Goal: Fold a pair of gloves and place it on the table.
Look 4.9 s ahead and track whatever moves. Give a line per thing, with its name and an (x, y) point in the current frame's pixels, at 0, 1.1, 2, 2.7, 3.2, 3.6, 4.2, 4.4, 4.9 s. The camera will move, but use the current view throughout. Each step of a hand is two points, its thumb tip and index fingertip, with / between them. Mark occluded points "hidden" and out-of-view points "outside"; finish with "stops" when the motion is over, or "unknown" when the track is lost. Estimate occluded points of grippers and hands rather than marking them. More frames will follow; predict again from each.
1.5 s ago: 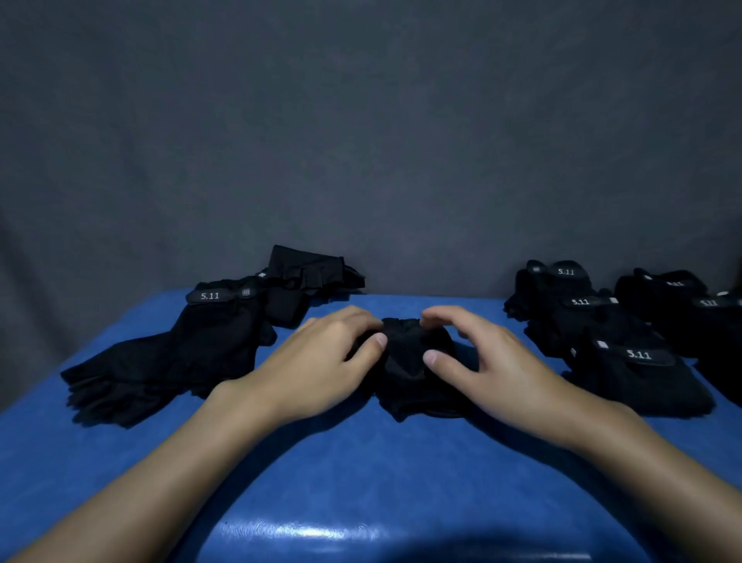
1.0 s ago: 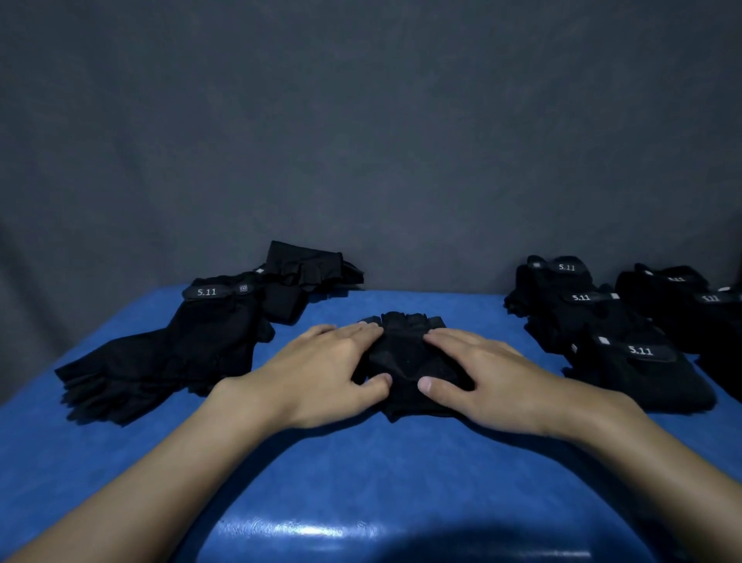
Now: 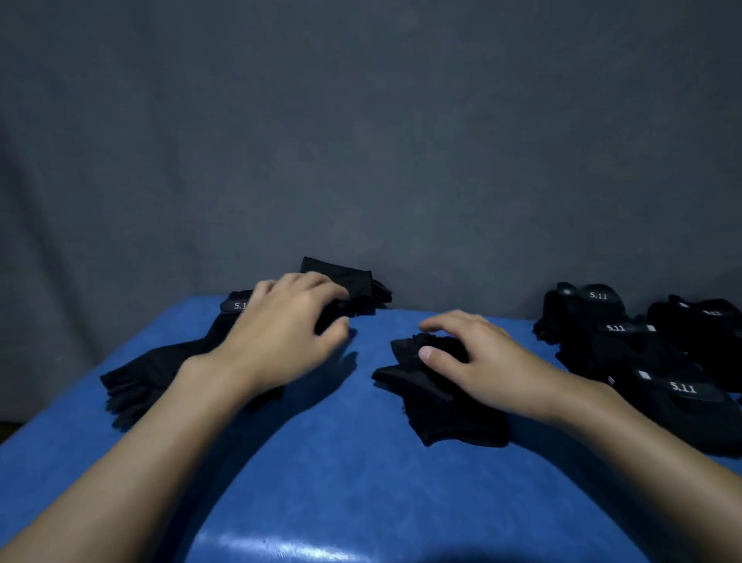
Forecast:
black fingerless glove: (441, 397) (441, 397) (441, 397) (441, 397) (441, 397) (441, 397) (441, 397) (441, 397) (456, 436)
black fingerless glove: (348, 284) (351, 261) (450, 305) (422, 303) (444, 320) (465, 345) (452, 371) (451, 376) (452, 381)
left hand: (353, 313)/(351, 288) (317, 291)/(317, 255) (412, 308)/(409, 248) (391, 280)/(419, 271) (398, 286)/(422, 269) (419, 324)/(428, 311) (417, 354)/(420, 329) (420, 355)/(424, 336) (436, 375)/(428, 350)
right hand: (417, 345)/(414, 323) (399, 256)/(372, 222) (481, 269)/(488, 272) (474, 291)/(459, 263) (485, 314)/(462, 281) (477, 340)/(473, 297) (457, 371)/(464, 331) (461, 376)/(464, 340) (461, 392)/(457, 357)

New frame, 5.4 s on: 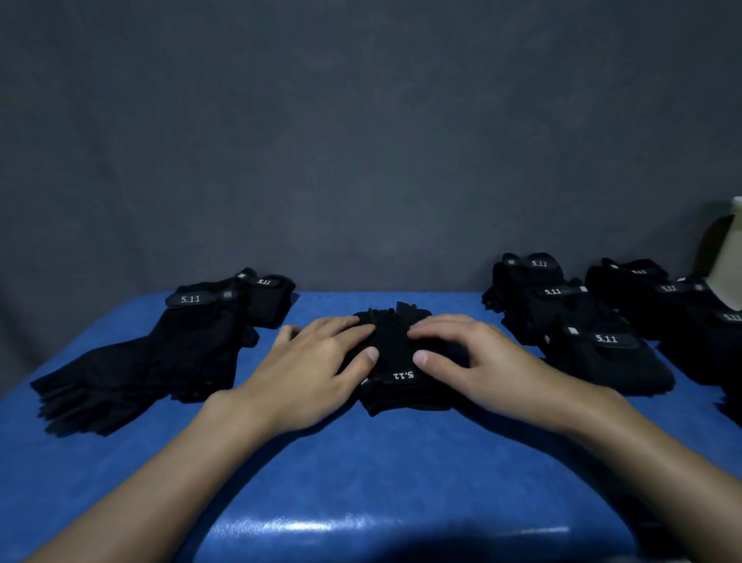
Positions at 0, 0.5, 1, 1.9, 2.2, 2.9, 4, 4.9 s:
black fingerless glove: (403, 402) (407, 406) (424, 400) (394, 364) (392, 362) (488, 475) outside outside
black fingerless glove: (395, 351) (399, 348) (406, 358) (393, 340) (392, 341) (421, 398) (626, 414) (630, 419)
left hand: (377, 346)/(377, 319) (390, 422)/(401, 366) (380, 383)/(398, 326) (367, 324)/(363, 307) (372, 329)/(360, 315) (405, 430)/(384, 384) (673, 466)/(621, 399) (580, 433)/(544, 390)
right hand: (411, 354)/(400, 333) (434, 416)/(419, 379) (436, 348)/(424, 353) (408, 320)/(414, 319) (406, 320)/(420, 298) (446, 446)/(437, 363) (698, 446)/(679, 375) (647, 439)/(624, 374)

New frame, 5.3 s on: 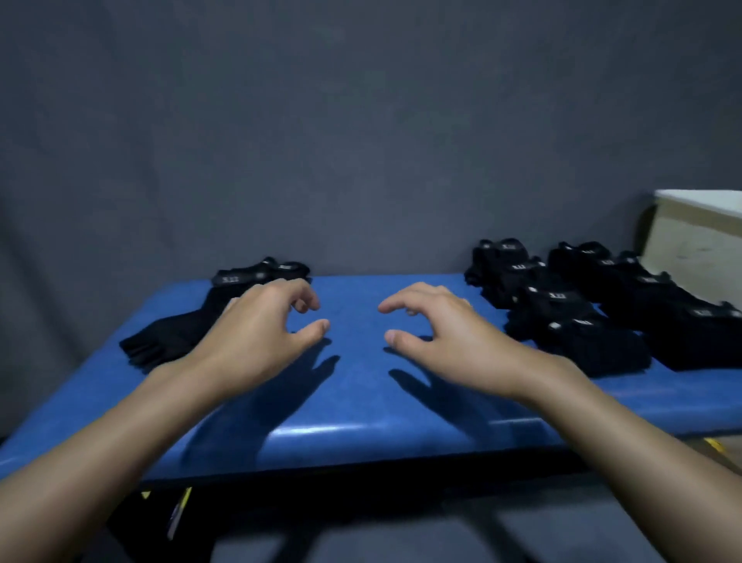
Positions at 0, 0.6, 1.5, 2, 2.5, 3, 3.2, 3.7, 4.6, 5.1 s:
black fingerless glove: (232, 290) (231, 312) (329, 278) (375, 291) (385, 338) (384, 337) (382, 333) (387, 337) (382, 340) (370, 342)
left hand: (329, 321)/(320, 312) (215, 321)/(212, 307) (298, 280)/(313, 258) (339, 253)/(342, 276) (366, 313)/(368, 304) (374, 342)/(368, 319) (374, 339)/(367, 315) (382, 346)/(374, 322) (372, 347)/(362, 322) (325, 328)/(320, 309)
right hand: (383, 331)/(374, 306) (247, 324)/(241, 308) (366, 301)/(341, 266) (407, 265)/(393, 276) (398, 311)/(396, 307) (394, 340)/(392, 320) (397, 374)/(398, 348) (401, 346)/(419, 347) (394, 351)/(393, 327) (359, 324)/(356, 314)

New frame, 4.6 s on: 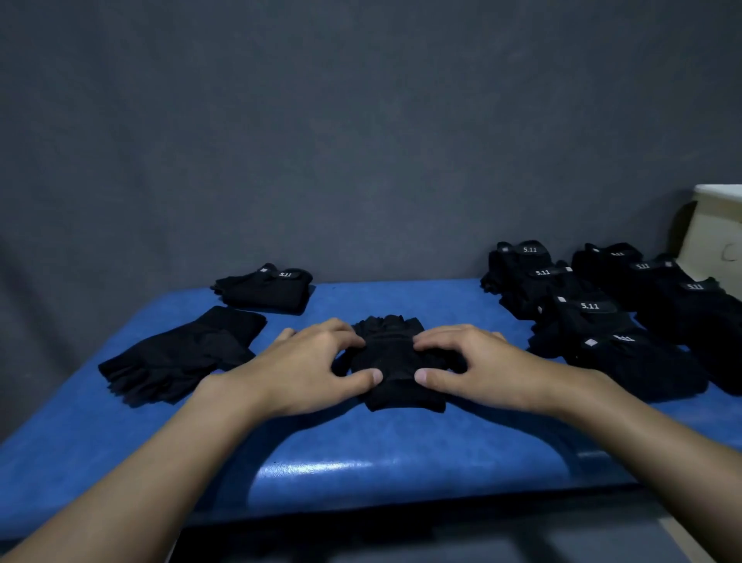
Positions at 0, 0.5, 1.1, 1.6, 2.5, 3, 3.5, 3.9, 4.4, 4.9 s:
black fingerless glove: (394, 362) (380, 370) (380, 370) (380, 370) (380, 370) (380, 370) (380, 370) (421, 398) (420, 397) (408, 399)
black fingerless glove: (180, 354) (180, 354) (172, 346) (180, 343) (299, 320) (382, 320) (402, 344) (406, 343) (406, 342) (400, 346)
left hand: (382, 369)/(371, 337) (328, 348)/(323, 324) (193, 388)/(197, 352) (214, 352)/(215, 353) (275, 286)/(250, 241) (337, 273)/(343, 263) (367, 321)/(372, 320) (411, 391)/(415, 358) (407, 394)/(413, 363) (385, 408)/(399, 350)
right hand: (407, 373)/(405, 343) (367, 345)/(364, 331) (225, 392)/(215, 344) (218, 353)/(214, 357) (348, 283)/(344, 276) (412, 293)/(410, 269) (426, 318)/(423, 306) (450, 335)/(449, 333) (454, 329)/(447, 323) (422, 352)/(422, 340)

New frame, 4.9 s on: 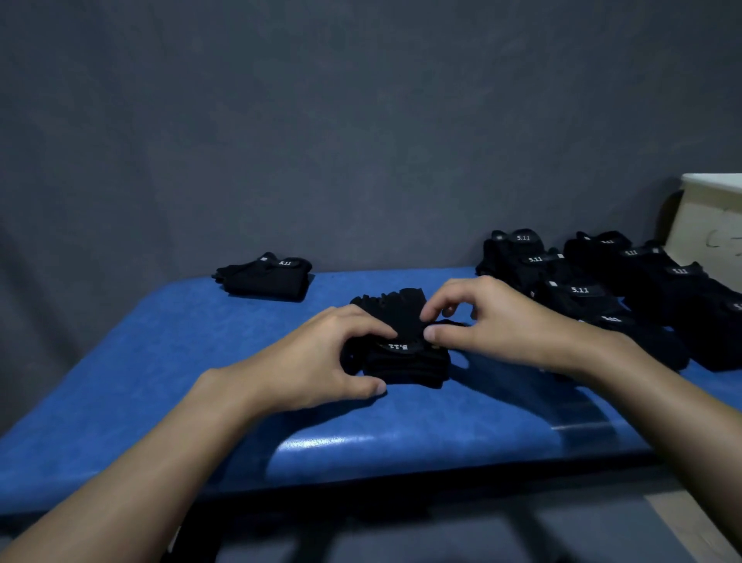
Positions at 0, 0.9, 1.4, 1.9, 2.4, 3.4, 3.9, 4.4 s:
black fingerless glove: (408, 374) (406, 362) (391, 349) (386, 343) (403, 334) (441, 268) hidden hidden
black fingerless glove: (400, 325) (403, 337) (389, 326) (381, 323) (399, 317) (435, 258) (429, 258) (429, 258)
left hand: (385, 387)/(398, 332) (377, 338)/(380, 336) (366, 305)/(367, 316) (369, 339)/(364, 309) (387, 341)/(373, 309) (419, 271)/(407, 252) (306, 266)/(307, 265) (251, 289)/(250, 271)
right hand: (421, 333)/(420, 322) (431, 316)/(421, 323) (412, 305)/(414, 304) (399, 297)/(413, 287) (417, 337)/(448, 287) (431, 317)/(460, 283) (345, 301)/(352, 279) (292, 294)/(292, 275)

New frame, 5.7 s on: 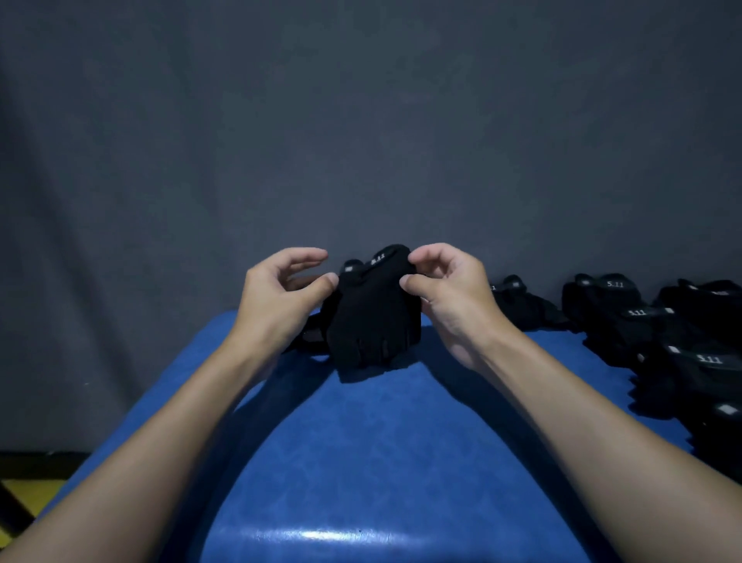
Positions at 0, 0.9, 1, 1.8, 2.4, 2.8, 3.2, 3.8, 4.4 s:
black fingerless glove: (371, 311) (502, 346) (508, 342) (503, 412) (500, 411) (497, 427) stops
black fingerless glove: (311, 334) (311, 334) (311, 334) (311, 334) (311, 334) (358, 338) (361, 335) (411, 317) (453, 322)
left hand: (333, 275)/(329, 256) (465, 302)/(475, 298) (471, 298)/(476, 289) (467, 402)/(460, 392) (460, 392)/(454, 382) (356, 354)/(360, 334) (340, 321)/(346, 318) (400, 291)/(403, 274) (411, 289)/(388, 278)
right hand: (400, 283)/(405, 263) (531, 311)/(522, 306) (542, 313)/(531, 302) (520, 439)/(499, 392) (510, 436)/(496, 400) (445, 380)/(437, 369) (398, 354)/(390, 329) (436, 279)/(447, 296) (489, 297)/(495, 288)

